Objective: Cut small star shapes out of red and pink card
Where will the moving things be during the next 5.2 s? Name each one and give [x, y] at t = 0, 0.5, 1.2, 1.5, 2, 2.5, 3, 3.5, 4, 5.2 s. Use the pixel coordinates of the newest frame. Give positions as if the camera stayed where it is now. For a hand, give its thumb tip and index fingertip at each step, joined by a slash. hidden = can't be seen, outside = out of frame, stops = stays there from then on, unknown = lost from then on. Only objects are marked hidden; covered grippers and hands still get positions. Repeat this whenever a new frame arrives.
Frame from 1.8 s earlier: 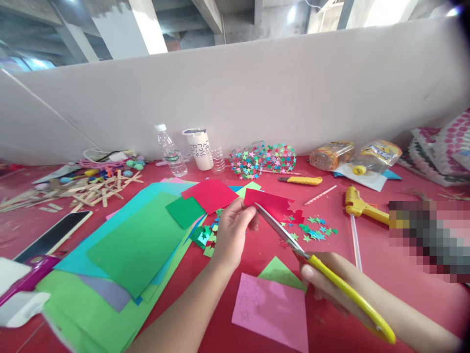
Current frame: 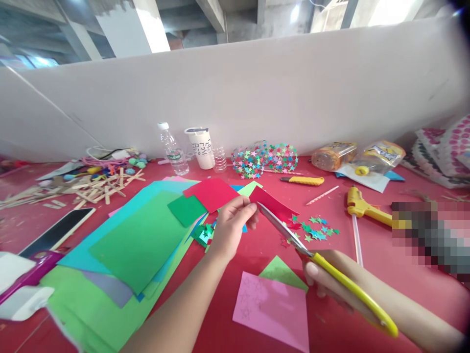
red card with star cutouts: [274, 206] [274, 206] [274, 205] [274, 206] [273, 205] [273, 205] [276, 206] [281, 201] [281, 197] [274, 206]
left hand: [256, 206]/[254, 218] [257, 205]/[255, 217] [257, 206]/[254, 218] [257, 206]/[255, 217] [255, 206]/[254, 216] [255, 206]/[254, 217] [255, 207]/[253, 220] [260, 208]/[258, 221] [262, 209]/[262, 222] [257, 204]/[254, 207]
right hand: [301, 261]/[322, 288] [295, 260]/[321, 286] [297, 256]/[321, 285] [294, 256]/[315, 283] [292, 259]/[315, 281] [291, 259]/[317, 284] [304, 257]/[315, 286] [303, 261]/[315, 293] [295, 259]/[309, 291] [298, 256]/[313, 288]

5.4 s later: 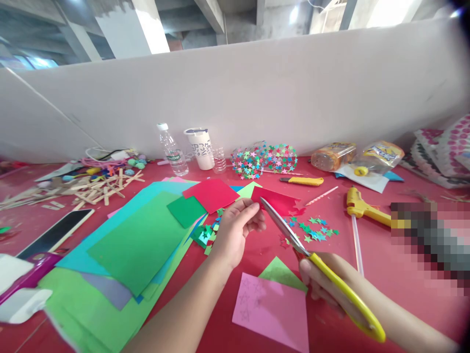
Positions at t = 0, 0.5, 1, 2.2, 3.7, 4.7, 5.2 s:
red card with star cutouts: [277, 203] [265, 204] [261, 204] [265, 213] stops
left hand: [260, 204]/[257, 209] [256, 203]/[252, 205] [256, 204]/[249, 203] [259, 209]/[253, 209] [257, 206]/[256, 215] [256, 206]/[254, 216] [255, 209]/[251, 217]
right hand: [295, 257]/[309, 286] [288, 262]/[312, 287] [291, 266]/[317, 286] [297, 267]/[318, 287] [300, 264]/[319, 289] [296, 261]/[318, 289] [293, 264]/[323, 287]

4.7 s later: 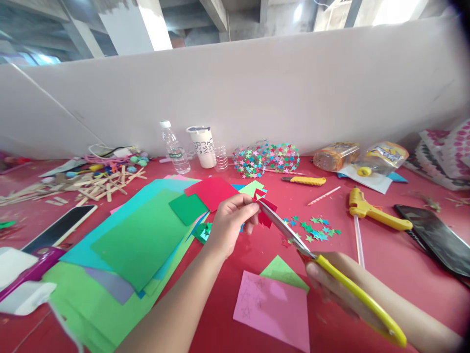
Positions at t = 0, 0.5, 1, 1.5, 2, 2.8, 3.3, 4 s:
yellow-handled scissors: [322, 262] [321, 260] [321, 259] [322, 259] [323, 260] [320, 261] [320, 261] [351, 232]
red card with star cutouts: [267, 212] [265, 212] [265, 211] [265, 212] [275, 210] [279, 212] [280, 213] [306, 234]
left hand: [259, 205]/[256, 214] [258, 208]/[253, 216] [257, 208]/[253, 216] [257, 203]/[254, 211] [261, 203]/[259, 208] [263, 206]/[261, 211] [263, 206]/[261, 211] [280, 220]/[281, 226]
right hand: [298, 260]/[319, 289] [294, 262]/[324, 287] [295, 261]/[324, 285] [303, 256]/[320, 285] [308, 263]/[316, 292] [302, 261]/[317, 293] [296, 256]/[320, 288] [314, 234]/[337, 255]

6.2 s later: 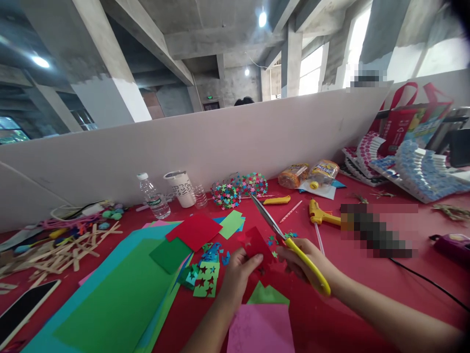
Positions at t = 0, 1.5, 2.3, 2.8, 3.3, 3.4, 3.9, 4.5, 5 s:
yellow-handled scissors: [289, 243] [300, 275] stops
red card with star cutouts: [253, 249] [242, 241] [243, 244] [243, 242] stops
left hand: [264, 254]/[263, 256] [246, 241]/[248, 248] [251, 242]/[253, 253] [251, 242]/[253, 250] [251, 243]/[253, 251] [251, 243]/[254, 251] [251, 242]/[256, 252] [251, 241]/[256, 252] [242, 240]/[239, 258]
right hand: [272, 243]/[285, 263] [298, 298]/[301, 305] [285, 282]/[301, 308] [288, 287]/[307, 306] [287, 283]/[303, 306] [286, 281]/[302, 305] [283, 281]/[304, 305] [282, 287]/[306, 303] [288, 282]/[303, 305]

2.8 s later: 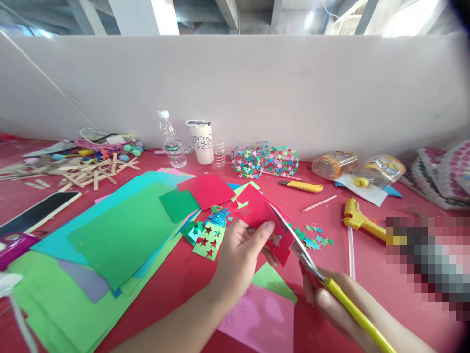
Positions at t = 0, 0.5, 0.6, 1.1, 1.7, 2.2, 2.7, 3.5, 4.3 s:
red card with star cutouts: [262, 218] [262, 219] [263, 219] [262, 219] [262, 219] [265, 218] [273, 217] [274, 219] [258, 211]
left hand: [275, 221]/[273, 231] [275, 222]/[274, 233] [275, 223]/[275, 234] [276, 222]/[276, 235] [276, 221]/[276, 235] [263, 215]/[252, 234] [275, 223]/[275, 241] [275, 224]/[276, 244] [264, 210]/[258, 217]
right hand: [310, 291]/[320, 313] [308, 284]/[313, 310] [308, 283]/[314, 310] [306, 282]/[318, 312] [301, 288]/[321, 310] [314, 286]/[316, 311] [315, 282]/[317, 315] [311, 281]/[320, 314] [300, 273]/[316, 302]

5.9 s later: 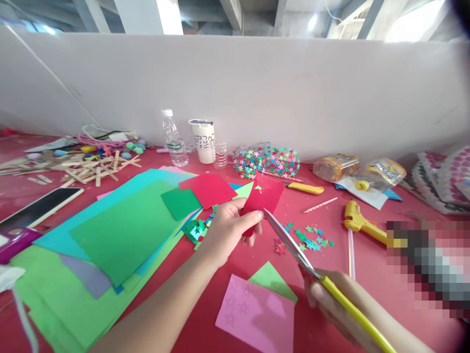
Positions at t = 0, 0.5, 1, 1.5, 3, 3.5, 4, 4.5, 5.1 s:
yellow-handled scissors: [321, 277] [320, 278] [319, 278] [320, 277] [326, 273] [324, 271] [331, 267] [319, 276] [320, 276]
red card with star cutouts: [262, 199] [264, 200] [263, 200] [261, 199] [265, 208] [264, 204] [277, 186] [268, 189] [268, 192]
left hand: [265, 213]/[259, 221] [261, 215]/[255, 220] [260, 214]/[255, 221] [262, 213]/[255, 220] [271, 218]/[254, 240] [268, 216]/[266, 228] [264, 215]/[264, 218] [259, 209]/[254, 215] [255, 211]/[252, 213]
right hand: [302, 280]/[317, 315] [304, 279]/[321, 310] [303, 279]/[318, 311] [304, 281]/[320, 314] [310, 272]/[321, 307] [306, 277]/[321, 306] [314, 265]/[321, 296] [302, 276]/[319, 303] [307, 282]/[317, 310]

